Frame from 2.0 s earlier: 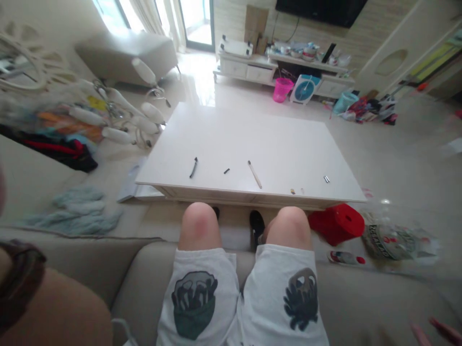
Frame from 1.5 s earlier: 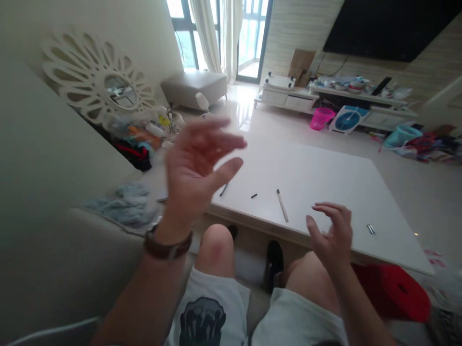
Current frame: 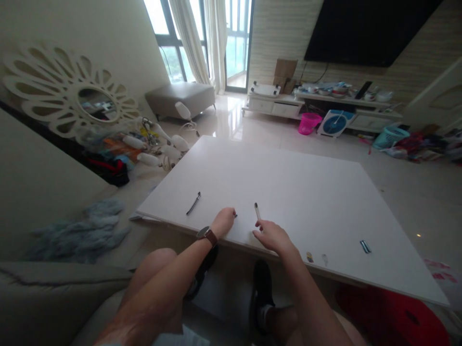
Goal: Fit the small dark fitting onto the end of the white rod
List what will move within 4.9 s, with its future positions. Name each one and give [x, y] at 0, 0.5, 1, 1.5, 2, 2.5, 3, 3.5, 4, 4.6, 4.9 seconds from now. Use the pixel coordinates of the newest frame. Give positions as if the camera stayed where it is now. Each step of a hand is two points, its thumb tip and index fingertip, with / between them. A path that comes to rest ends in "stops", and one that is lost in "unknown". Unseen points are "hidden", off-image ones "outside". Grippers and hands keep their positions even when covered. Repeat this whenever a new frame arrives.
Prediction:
small dark razor cartridge: [235, 214] [241, 198] [240, 205] [241, 198] [242, 203] [240, 198] [237, 196] [247, 202] [249, 204] [246, 201] [245, 200]
white rod-shaped toothbrush: [259, 220] [261, 220] [256, 210] [263, 200] [257, 209] [261, 198] [256, 201] [266, 203] [265, 207] [262, 203] [265, 202]
left hand: [234, 215]/[237, 216] [243, 199]/[241, 199] [241, 206]/[240, 205] [241, 199]/[240, 199] [242, 204]/[242, 204] [241, 199]/[241, 199] [237, 195]/[237, 195] [247, 201]/[247, 201] [249, 204]/[250, 203] [246, 202]/[246, 201] [245, 201]/[245, 199]
right hand: [255, 231]/[257, 227] [266, 223]/[262, 221] [258, 210]/[256, 215] [262, 201]/[260, 204] [260, 207]/[258, 210] [260, 199]/[258, 202] [256, 202]/[254, 206] [266, 204]/[264, 206] [266, 206]/[265, 209] [261, 203]/[261, 207] [262, 202]/[262, 207]

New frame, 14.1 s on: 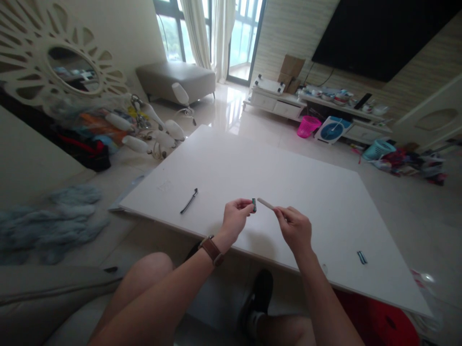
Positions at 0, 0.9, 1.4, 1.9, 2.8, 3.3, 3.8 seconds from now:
small dark razor cartridge: [254, 205] [253, 203] [254, 204] [253, 203] [254, 203] [263, 211] [281, 222]
white rod-shaped toothbrush: [273, 209] [269, 213] [270, 215] [285, 208] [261, 220] [268, 231] [268, 231]
left hand: [256, 205]/[255, 204] [255, 204]/[254, 202] [255, 204]/[254, 202] [254, 203]/[253, 202] [255, 205]/[251, 200] [267, 214]/[261, 211] [282, 228]/[272, 216]
right hand: [275, 210]/[272, 211] [274, 215]/[272, 220] [281, 212]/[277, 214] [285, 211]/[282, 211] [265, 223]/[261, 220] [263, 207]/[262, 207] [282, 227]/[283, 216]

